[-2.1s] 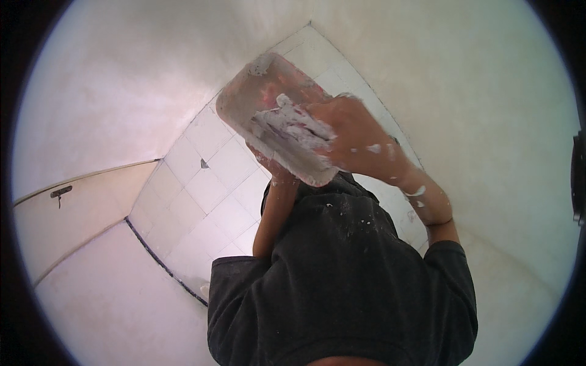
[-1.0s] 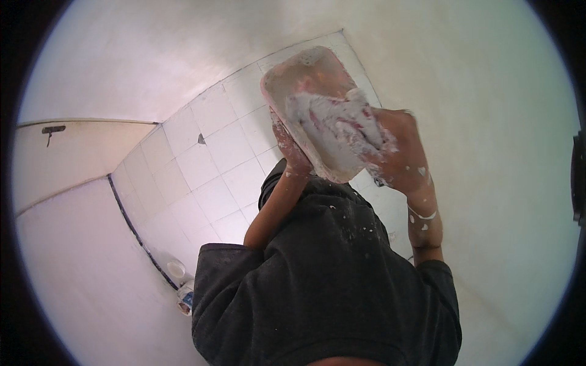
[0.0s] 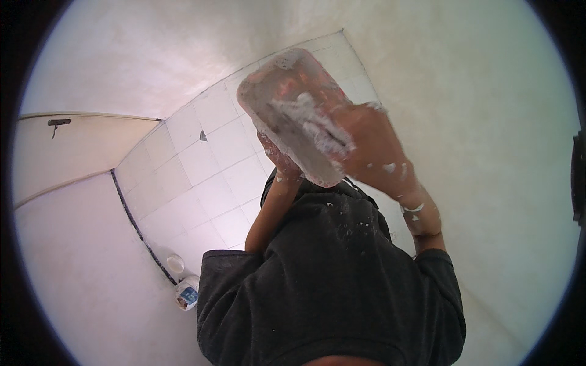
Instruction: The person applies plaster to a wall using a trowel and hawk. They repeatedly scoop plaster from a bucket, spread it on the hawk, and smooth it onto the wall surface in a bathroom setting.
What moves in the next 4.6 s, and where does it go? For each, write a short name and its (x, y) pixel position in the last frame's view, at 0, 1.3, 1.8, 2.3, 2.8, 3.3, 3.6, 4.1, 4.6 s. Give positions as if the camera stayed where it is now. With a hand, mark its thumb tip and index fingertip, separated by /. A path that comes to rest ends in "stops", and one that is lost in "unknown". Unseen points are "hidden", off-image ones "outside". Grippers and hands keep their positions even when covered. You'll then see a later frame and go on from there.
pink rectangular plaster tub: (295, 116) (181, 233) (121, 258) (84, 246) (66, 244) (63, 245) (61, 240) (52, 226) (50, 226)
red plaster-covered scraper: (311, 124) (175, 256) (107, 279) (64, 250) (59, 254) (54, 251) (49, 243) (44, 228) (44, 229)
left hand: (259, 132)/(275, 110) (168, 254)/(166, 229) (124, 276)/(120, 262) (87, 261)/(85, 251) (70, 257)/(68, 248) (66, 256)/(64, 246) (63, 250)/(61, 241) (54, 236)/(52, 228) (51, 235)/(51, 226)
right hand: (325, 141)/(323, 121) (188, 264)/(178, 251) (113, 283)/(105, 275) (66, 253)/(65, 248) (59, 254)/(58, 250) (54, 252)/(53, 248) (49, 244)/(48, 241) (44, 227)/(43, 226) (44, 229)/(43, 226)

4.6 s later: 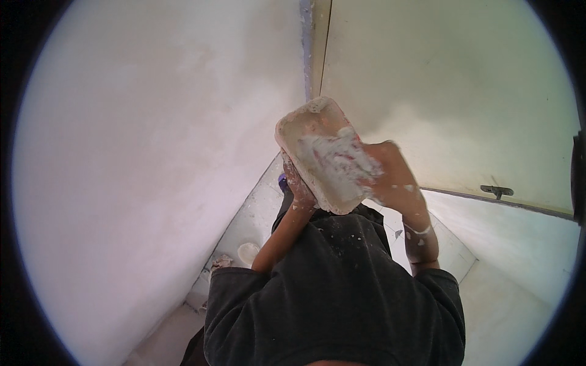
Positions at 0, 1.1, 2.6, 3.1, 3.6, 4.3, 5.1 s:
pink rectangular plaster tub: (322, 154) (302, 134) (289, 136) (292, 136) (292, 133) (294, 136) (296, 137)
red plaster-covered scraper: (337, 163) (310, 127) (296, 133) (303, 121) (302, 123) (302, 132) (305, 132)
left hand: (285, 156)/(304, 136) (266, 139)/(281, 122) (262, 150)/(266, 132) (278, 152)/(267, 138) (260, 145)/(269, 128) stops
right hand: (351, 178)/(348, 156) (318, 142)/(315, 126) (304, 145)/(302, 123) (314, 136)/(307, 111) (310, 140)/(303, 118) (311, 143)/(299, 120) (315, 146)/(317, 127)

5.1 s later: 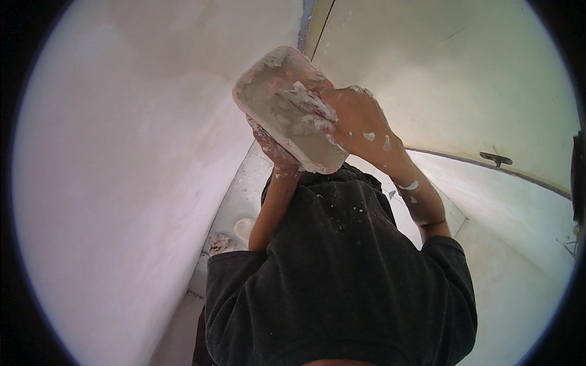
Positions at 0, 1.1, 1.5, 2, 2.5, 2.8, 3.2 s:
pink rectangular plaster tub: (291, 110) (300, 108) (298, 110) (290, 112) (287, 115) (280, 116) (279, 111)
red plaster-covered scraper: (307, 105) (315, 103) (303, 101) (304, 120) (301, 112) stops
left hand: (252, 127)/(259, 102) (263, 125)/(272, 100) (266, 130)/(270, 106) (261, 132)/(262, 112) (257, 134)/(260, 112) (249, 136)/(251, 113) (249, 130)/(249, 110)
right hand: (322, 122)/(322, 99) (328, 124)/(317, 96) (319, 122)/(306, 101) (314, 133)/(306, 106) (310, 130)/(304, 107) (312, 124)/(294, 106) (307, 123)/(304, 95)

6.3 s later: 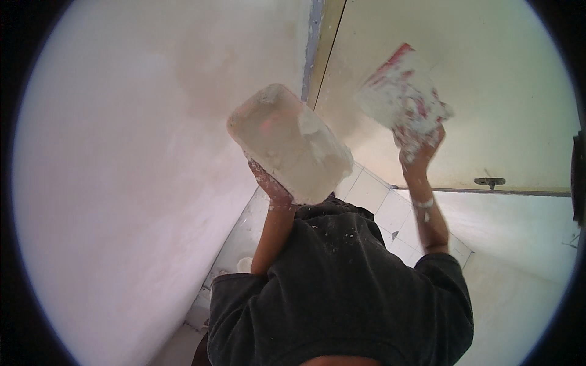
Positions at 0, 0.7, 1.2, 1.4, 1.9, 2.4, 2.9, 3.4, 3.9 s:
pink rectangular plaster tub: (289, 144) (308, 134) (284, 144) (273, 163) (251, 182) (242, 188) (246, 194) (248, 189) (245, 185)
red plaster-covered scraper: (403, 96) (334, 104) (348, 63) (328, 16) (311, 38) outside outside outside outside
left hand: (251, 159)/(258, 138) (285, 153)/(289, 132) (244, 146)/(256, 127) (240, 170)/(245, 154) (234, 192)/(236, 177) (231, 199)/(232, 185) (233, 203)/(234, 189) (235, 203)/(235, 190) (232, 196)/(233, 182)
right hand: (414, 116)/(421, 98) (346, 110)/(343, 102) (365, 75)/(367, 63) (323, 32)/(332, 21) (312, 47)/(317, 41) (267, 19)/(276, 11) (305, 3)/(312, 4) outside outside

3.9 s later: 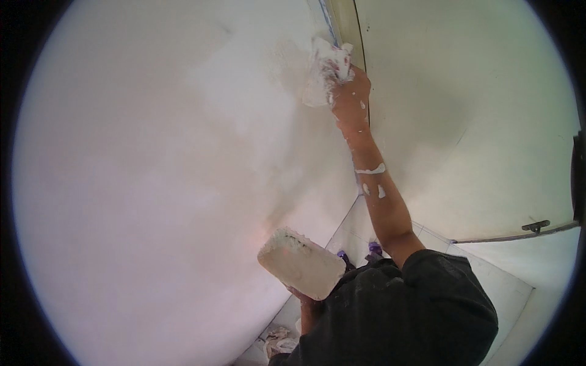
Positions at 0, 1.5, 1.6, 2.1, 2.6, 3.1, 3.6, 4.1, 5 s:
pink rectangular plaster tub: (301, 264) (296, 266) (295, 266) (297, 265) (297, 262) (296, 266) (297, 260) (298, 262) (299, 237)
red plaster-covered scraper: (327, 71) (206, 72) (211, 102) (187, 105) (189, 144) (209, 75) (213, 16) outside (351, 200)
left hand: (289, 272)/(290, 261) (277, 276)/(279, 265) (278, 275)/(280, 264) (279, 274)/(281, 263) (279, 272)/(282, 261) (279, 274)/(282, 264) (284, 269)/(285, 258) (288, 273)/(286, 260) (266, 246)/(276, 227)
right hand: (321, 70)/(328, 66) (227, 110)/(216, 93) (232, 144)/(220, 127) (204, 149)/(194, 129) (208, 167)/(193, 149) (210, 106)/(208, 82) (223, 69)/(222, 41) (202, 17)/outside (364, 217)/(372, 182)

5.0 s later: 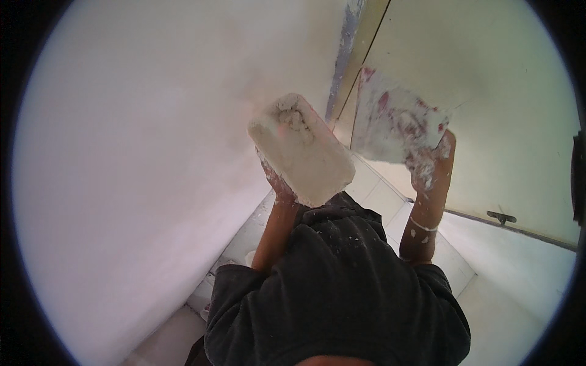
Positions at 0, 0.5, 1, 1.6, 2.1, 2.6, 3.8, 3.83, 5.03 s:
pink rectangular plaster tub: (301, 150) (290, 145) (303, 154) (297, 151) (278, 195) (274, 206) (273, 205) (274, 206) (263, 208)
red plaster-covered scraper: (396, 121) (293, 143) (305, 158) (329, 135) (332, 100) (332, 88) (330, 104) (330, 103) (339, 44)
left hand: (264, 155)/(276, 136) (255, 156)/(271, 132) (264, 157)/(280, 137) (257, 154)/(265, 137) (250, 205)/(256, 188) (251, 215)/(256, 200) (250, 211)/(255, 202) (251, 211)/(256, 202) (239, 199)/(247, 191)
right hand: (410, 140)/(417, 112) (308, 158)/(313, 141) (312, 167)/(319, 139) (358, 133)/(353, 113) (342, 100)/(341, 96) (342, 82)/(338, 80) (338, 107)/(338, 103) (338, 106)/(338, 101) (327, 59)/(332, 56)

